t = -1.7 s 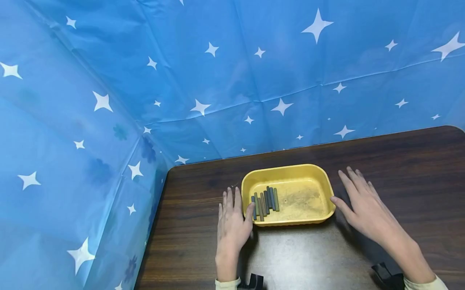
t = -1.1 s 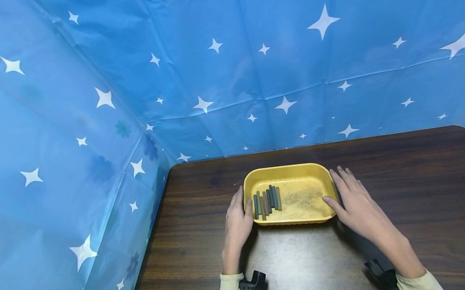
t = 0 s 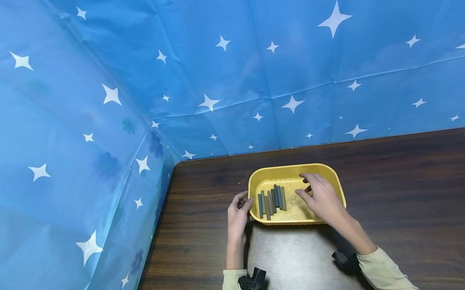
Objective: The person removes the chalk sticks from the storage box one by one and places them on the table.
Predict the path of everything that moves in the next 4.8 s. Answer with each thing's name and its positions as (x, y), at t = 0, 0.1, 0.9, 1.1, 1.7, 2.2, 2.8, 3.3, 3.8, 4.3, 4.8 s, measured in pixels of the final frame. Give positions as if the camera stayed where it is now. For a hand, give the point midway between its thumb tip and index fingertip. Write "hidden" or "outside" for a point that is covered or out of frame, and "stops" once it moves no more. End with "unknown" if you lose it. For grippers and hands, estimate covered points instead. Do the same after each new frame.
olive green chalk stick: (283, 198) (283, 198) (283, 198) (283, 198) (282, 195) (280, 194) (291, 189) (311, 182) (338, 179) (356, 184) (370, 194)
right hand: (288, 180) (286, 180) (273, 188) (273, 190) (270, 191) (272, 188) (282, 179) (300, 173) (322, 169) (339, 173) (353, 183)

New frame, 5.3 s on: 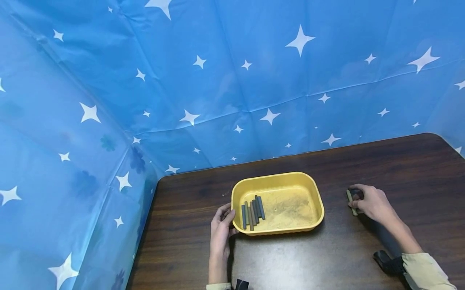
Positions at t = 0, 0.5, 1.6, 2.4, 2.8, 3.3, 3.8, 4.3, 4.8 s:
right hand: (337, 192) (338, 189) (315, 179) (282, 190) (272, 194) (257, 201) (251, 201) stops

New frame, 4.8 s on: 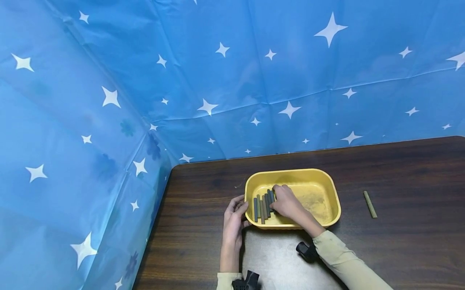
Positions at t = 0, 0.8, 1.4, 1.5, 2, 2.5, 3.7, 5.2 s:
blue-gray chalk stick: (273, 200) (272, 199) (273, 199) (275, 197) (285, 190) (307, 189) (347, 190) (375, 203)
right hand: (264, 194) (263, 194) (265, 190) (266, 189) (275, 182) (294, 180) (333, 179) (359, 192)

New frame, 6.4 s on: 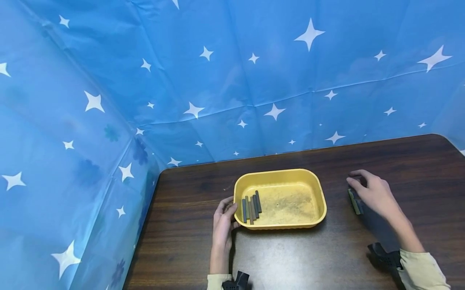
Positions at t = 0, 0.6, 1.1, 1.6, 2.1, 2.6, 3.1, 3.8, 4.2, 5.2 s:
right hand: (335, 174) (312, 175) (297, 180) (286, 183) (278, 182) (267, 183) (250, 186) (248, 191) (247, 195) (249, 197)

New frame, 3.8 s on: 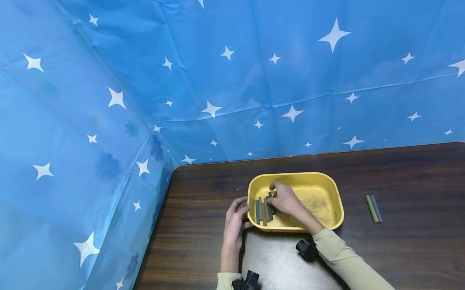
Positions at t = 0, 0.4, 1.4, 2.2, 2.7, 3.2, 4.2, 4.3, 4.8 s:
dark gray chalk stick: (272, 204) (270, 204) (268, 205) (272, 200) (280, 195) (292, 192) (321, 187) (324, 187) (340, 187)
right hand: (261, 192) (260, 196) (262, 198) (263, 189) (270, 184) (281, 180) (309, 174) (311, 174) (325, 173)

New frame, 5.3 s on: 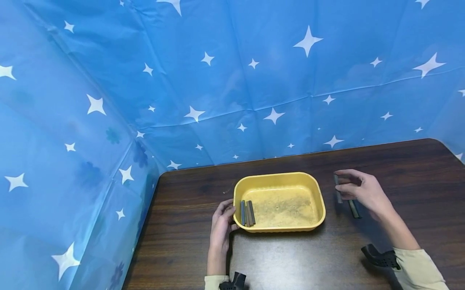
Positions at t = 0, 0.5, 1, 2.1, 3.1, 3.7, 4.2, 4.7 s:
dark gray chalk stick: (338, 188) (350, 194) (361, 200) (358, 203) stops
right hand: (323, 176) (334, 180) (346, 187) (344, 179) (295, 180) (264, 191) (250, 200) (248, 200)

